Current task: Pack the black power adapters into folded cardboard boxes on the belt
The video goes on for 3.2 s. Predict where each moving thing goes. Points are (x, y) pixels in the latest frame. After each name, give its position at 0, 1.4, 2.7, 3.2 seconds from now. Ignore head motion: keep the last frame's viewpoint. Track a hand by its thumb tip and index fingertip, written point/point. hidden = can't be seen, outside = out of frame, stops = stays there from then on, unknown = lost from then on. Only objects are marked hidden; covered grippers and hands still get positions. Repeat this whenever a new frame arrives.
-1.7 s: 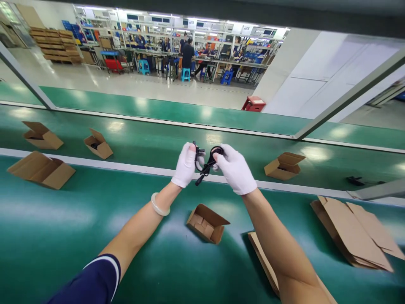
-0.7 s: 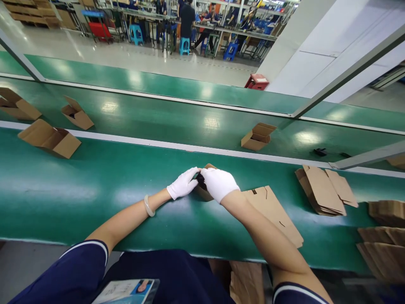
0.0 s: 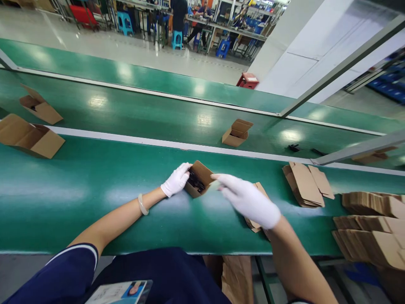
small brown cardboard box: (199, 180) outside stops
small brown cardboard box: (258, 207) (224, 175) (205, 154) (196, 170)
left hand: (188, 171)/(192, 165) (227, 198)/(217, 147) (200, 161)/(199, 146) (202, 171)/(202, 143)
right hand: (224, 187)/(213, 177) (251, 150)/(246, 147) (240, 146)/(240, 131) (204, 157)/(202, 158)

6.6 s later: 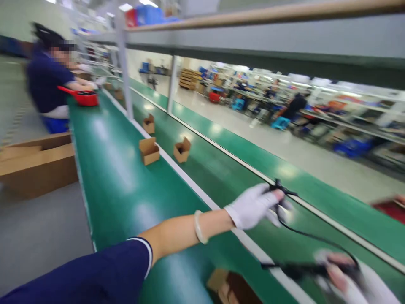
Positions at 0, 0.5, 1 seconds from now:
black power adapter with cable: (304, 232) outside outside
left hand: (291, 190)/(290, 196) (309, 294)/(307, 273) (220, 274)/(234, 259)

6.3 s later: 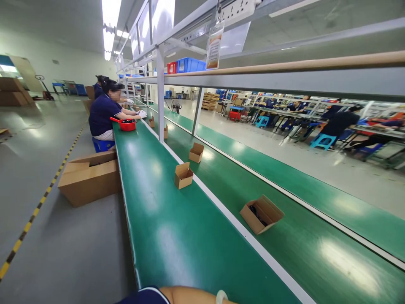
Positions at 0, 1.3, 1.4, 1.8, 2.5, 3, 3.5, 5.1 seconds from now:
small brown cardboard box: hidden outside outside outside outside outside outside (300, 238)

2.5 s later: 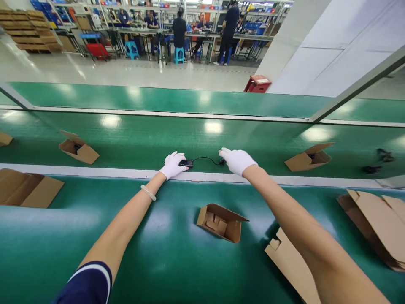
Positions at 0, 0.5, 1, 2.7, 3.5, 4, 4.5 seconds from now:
small brown cardboard box: (221, 223) (221, 223) (221, 223) (152, 155) (50, 177) stops
black power adapter with cable: (202, 161) (204, 157) (254, 251) hidden hidden hidden hidden
small brown cardboard box: (292, 266) (292, 266) (292, 266) hidden hidden hidden (220, 267)
left hand: (188, 167)/(186, 160) (159, 130)/(173, 136) (216, 213)/(220, 185) (146, 143)/(140, 138) unknown
right hand: (232, 161)/(222, 155) (221, 152)/(222, 153) (243, 206)/(243, 196) unknown

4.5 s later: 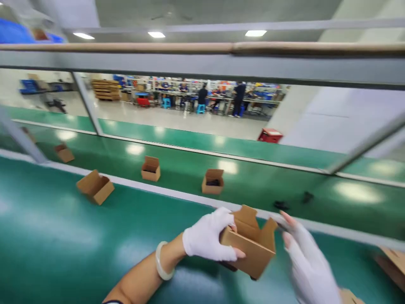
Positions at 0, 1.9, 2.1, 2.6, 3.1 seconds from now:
small brown cardboard box: (249, 243) (257, 246) (253, 243) (246, 237) (238, 232)
black power adapter with cable: (292, 202) (292, 202) (232, 196) (232, 188) (231, 174)
left hand: (245, 263)/(236, 233) (227, 204)/(223, 193) (235, 202)/(232, 198) unknown
right hand: (280, 229)/(272, 215) (262, 261)/(259, 267) unknown

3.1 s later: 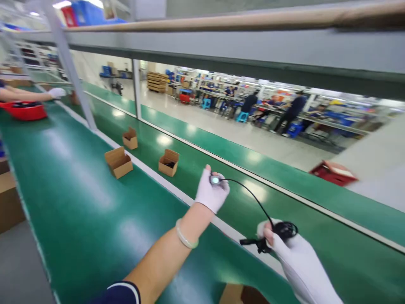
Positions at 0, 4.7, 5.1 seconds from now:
small brown cardboard box: (244, 296) (188, 168) (167, 187)
left hand: (208, 166)/(215, 173) (192, 175)/(188, 167) outside
right hand: (266, 230)/(266, 241) outside outside/(306, 303)

